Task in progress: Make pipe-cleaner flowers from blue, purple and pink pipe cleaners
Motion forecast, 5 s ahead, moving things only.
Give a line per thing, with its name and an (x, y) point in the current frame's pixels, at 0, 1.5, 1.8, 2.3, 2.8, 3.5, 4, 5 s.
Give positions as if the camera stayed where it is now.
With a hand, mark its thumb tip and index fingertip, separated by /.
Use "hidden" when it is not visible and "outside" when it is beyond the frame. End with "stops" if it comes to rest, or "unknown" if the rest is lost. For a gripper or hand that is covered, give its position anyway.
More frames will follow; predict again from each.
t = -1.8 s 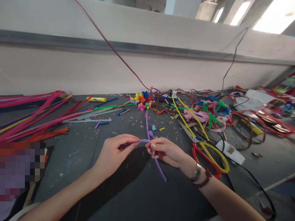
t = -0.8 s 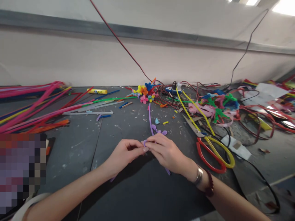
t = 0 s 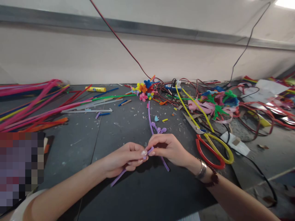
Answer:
short purple pipe cleaner: (143, 158) (147, 141) (146, 144) (146, 144) (145, 145) (138, 150) (144, 157) (151, 163)
left hand: (149, 153)/(144, 163) (143, 147)/(145, 146) (144, 145)/(145, 148) (145, 146)/(143, 147) (146, 148)/(143, 147) (144, 146)/(146, 143) (149, 156)/(148, 148) (147, 155)/(140, 154)
right hand: (149, 154)/(146, 152) (150, 142)/(147, 146) (150, 147)/(147, 152) (150, 144)/(147, 148) (148, 146)/(146, 148) (153, 144)/(147, 143) (150, 147)/(146, 149) (145, 159)/(141, 157)

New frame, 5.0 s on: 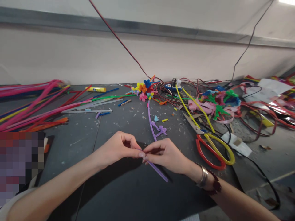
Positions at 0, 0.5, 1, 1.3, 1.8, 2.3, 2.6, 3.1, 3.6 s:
short purple pipe cleaner: (150, 163) (143, 148) (155, 153) (155, 156) (153, 152) (145, 147) (146, 148) (145, 150) (156, 152)
left hand: (146, 155)/(139, 154) (145, 148)/(145, 152) (144, 145)/(143, 150) (144, 147)/(143, 151) (143, 148)/(146, 142) (144, 147)/(143, 151) (142, 149)/(147, 146) (140, 152)/(144, 153) (157, 158)/(161, 153)
right hand: (143, 159)/(140, 158) (144, 152)/(143, 155) (148, 144)/(148, 155) (147, 150)/(147, 154) (146, 150)/(147, 153) (147, 150)/(147, 152) (145, 148)/(147, 153) (147, 153)/(148, 157) (158, 140)/(157, 146)

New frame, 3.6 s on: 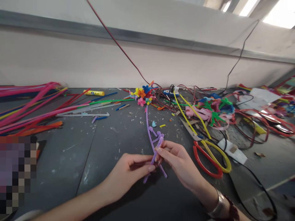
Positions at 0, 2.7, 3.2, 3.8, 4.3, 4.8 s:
short purple pipe cleaner: (153, 160) (157, 138) stops
long purple pipe cleaner: (151, 141) (151, 141) (151, 141) (143, 157) (129, 177) (111, 177)
red and yellow handled scissors: (200, 143) (192, 162) (200, 155) (208, 148) stops
left hand: (155, 166)/(159, 160) (134, 140)/(137, 140) (126, 140)/(131, 136) (136, 160)/(146, 161) (145, 145)/(151, 148) (145, 146)/(142, 156)
right hand: (156, 147)/(155, 154) (190, 172)/(196, 188) unknown

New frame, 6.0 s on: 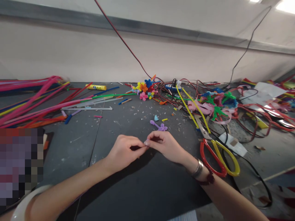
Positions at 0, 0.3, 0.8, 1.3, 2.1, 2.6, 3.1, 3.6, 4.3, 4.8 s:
long purple pipe cleaner: (132, 150) (139, 142) (139, 142) (144, 143) (104, 158) (108, 156) (116, 153) (144, 173) (172, 177) (174, 174)
left hand: (149, 147)/(146, 155) (147, 142)/(150, 143) (146, 143)/(149, 141) (143, 143)/(144, 145) (143, 141)/(143, 138) (143, 142)/(142, 139) (142, 139)/(146, 136) (146, 145)/(147, 142) (145, 141)/(143, 142) (144, 142)/(145, 141)
right hand: (145, 144)/(147, 145) (149, 134)/(149, 136) (149, 135)/(146, 139) (145, 144)/(145, 151) (148, 141)/(145, 145) (148, 140)/(146, 143) (152, 139)/(147, 137) (148, 142)/(146, 146) (144, 146)/(141, 148) (144, 145)/(143, 150)

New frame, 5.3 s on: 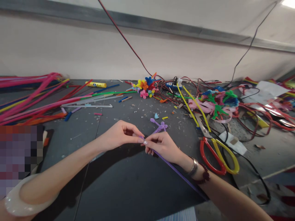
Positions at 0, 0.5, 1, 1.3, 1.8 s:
long purple pipe cleaner: (175, 170) (183, 165) (177, 170) (172, 173) (179, 168)
right hand: (144, 142)/(143, 148) (147, 138)/(142, 142) (146, 139)/(145, 145) (145, 146)/(144, 150) (147, 142)/(145, 148)

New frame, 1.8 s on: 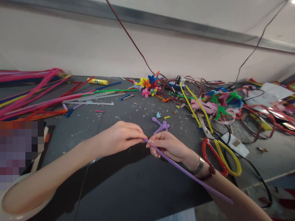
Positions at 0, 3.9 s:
long purple pipe cleaner: (182, 169) (147, 136)
red and yellow handled scissors: (211, 139) (187, 160)
left hand: (144, 141)/(150, 143) (149, 137)/(149, 145)
right hand: (149, 141)/(148, 147) (179, 170)/(189, 185)

